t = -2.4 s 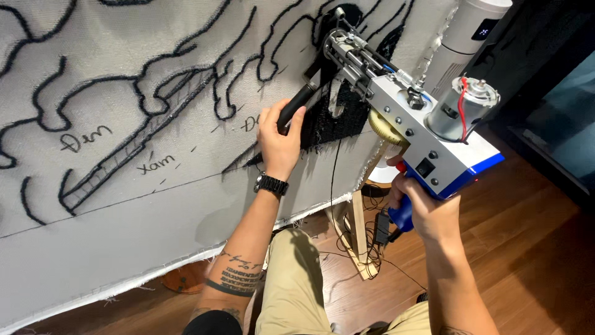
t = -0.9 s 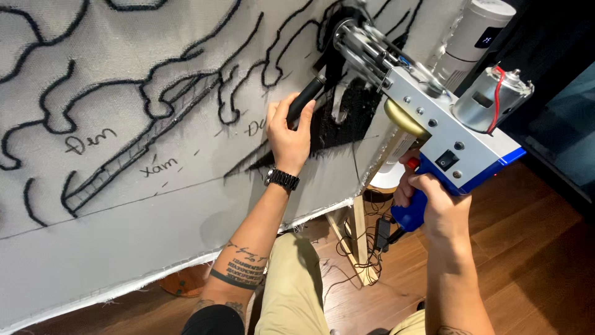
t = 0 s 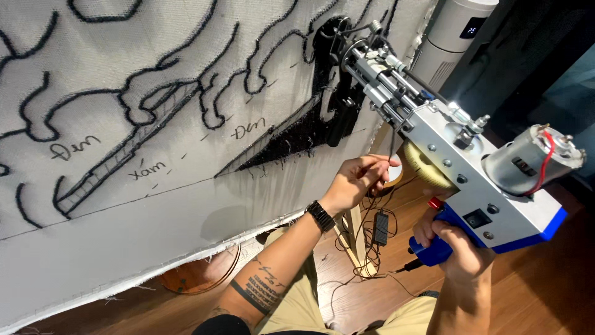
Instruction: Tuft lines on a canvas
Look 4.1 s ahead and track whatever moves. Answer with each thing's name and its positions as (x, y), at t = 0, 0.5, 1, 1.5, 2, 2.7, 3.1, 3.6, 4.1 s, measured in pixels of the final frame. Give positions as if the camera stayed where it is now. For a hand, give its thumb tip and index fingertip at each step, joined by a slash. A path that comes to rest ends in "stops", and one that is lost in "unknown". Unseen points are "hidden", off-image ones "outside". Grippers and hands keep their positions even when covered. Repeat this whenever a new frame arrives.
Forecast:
silver and blue tufting gun: (446, 154) (466, 172) (467, 171) (463, 166) (459, 165) (429, 148) (428, 143) (424, 141) (413, 132)
black yarn strand: (391, 149) (424, 180) (420, 184) (412, 183) (407, 182) (358, 161) stops
left hand: (386, 165)/(397, 166) (419, 198)/(426, 204) (416, 203)/(425, 205) (411, 210)/(420, 211) (406, 211)/(417, 212) (333, 140)/(336, 132) (330, 139)/(333, 133) (324, 138)/(329, 130) (316, 134)/(314, 122)
right hand: (440, 224)/(425, 194) (459, 246)/(442, 217) (459, 248)/(445, 229) (452, 244)/(444, 232) (452, 241)/(441, 223) (431, 217)/(418, 193) (430, 212)/(416, 187) (426, 209)/(414, 187) (418, 201)/(413, 177)

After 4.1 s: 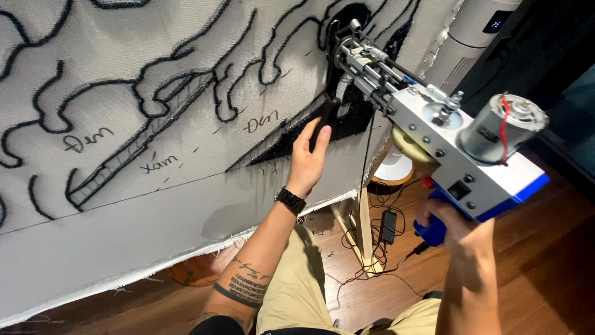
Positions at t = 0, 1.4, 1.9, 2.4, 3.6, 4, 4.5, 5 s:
silver and blue tufting gun: (430, 128) (408, 113) (407, 111) (408, 107) (477, 143) (473, 169) (452, 182) (452, 183)
black yarn strand: (366, 156) (366, 156) (366, 156) (366, 156) hidden (411, 165) (388, 179) (393, 184)
left hand: (327, 129)/(325, 117) (297, 107)/(291, 101) (292, 102)/(284, 98) (291, 101)/(284, 96) (393, 143)/(410, 134) (398, 183)/(413, 174) (378, 192)/(380, 174) (393, 206)/(398, 201)
right hand: (433, 200)/(429, 175) (408, 170)/(401, 156) (400, 175)/(391, 168) (402, 172)/(392, 164) (465, 227)/(452, 197) (470, 248)/(453, 223) (455, 257)/(434, 229) (454, 256)/(435, 231)

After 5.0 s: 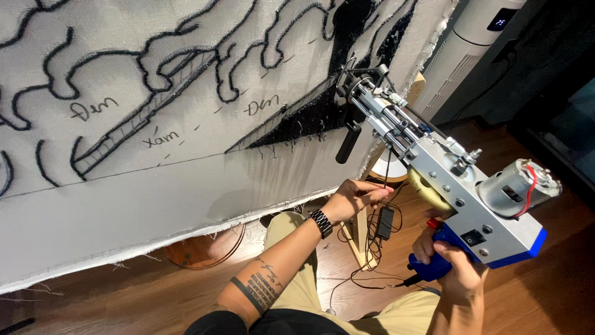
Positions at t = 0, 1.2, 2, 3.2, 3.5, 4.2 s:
silver and blue tufting gun: (443, 172) (442, 174) (432, 175) (417, 176) (409, 176) (385, 169)
black yarn strand: (387, 172) (376, 165) (381, 156) (350, 175) stops
left hand: (386, 194)/(391, 190) (347, 162)/(337, 135) (383, 163)/(382, 161) (340, 166)/(337, 175) (344, 166)/(339, 162) (308, 145)/(296, 157)
right hand: (439, 242)/(424, 218) (438, 245)/(421, 218) (428, 247)/(411, 219) (414, 246)/(405, 225) (403, 246)/(399, 222) (384, 232)/(383, 215)

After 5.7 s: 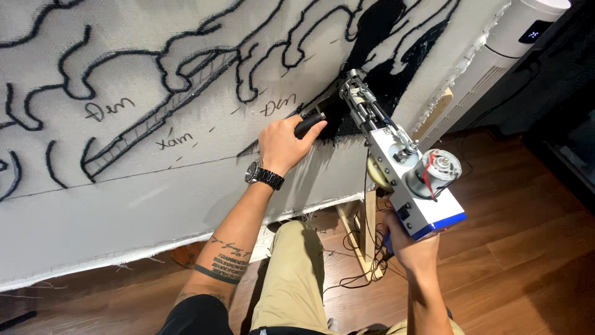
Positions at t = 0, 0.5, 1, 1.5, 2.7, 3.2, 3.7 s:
silver and blue tufting gun: (394, 160) (394, 147) (402, 140) (410, 132) (432, 115) (469, 166) (468, 167)
left hand: (324, 119)/(300, 139) (322, 117)/(295, 133) (324, 109)/(293, 126) (326, 101)/(293, 119) (337, 80)/(303, 95) (368, 137)/(341, 148) (401, 172)/(395, 161)
right hand: (382, 212)/(379, 226) (390, 210)/(387, 202) (395, 201)/(392, 194) (404, 199)/(401, 192) (418, 185)/(412, 176) (463, 237)/(455, 250) (451, 231)/(455, 230)

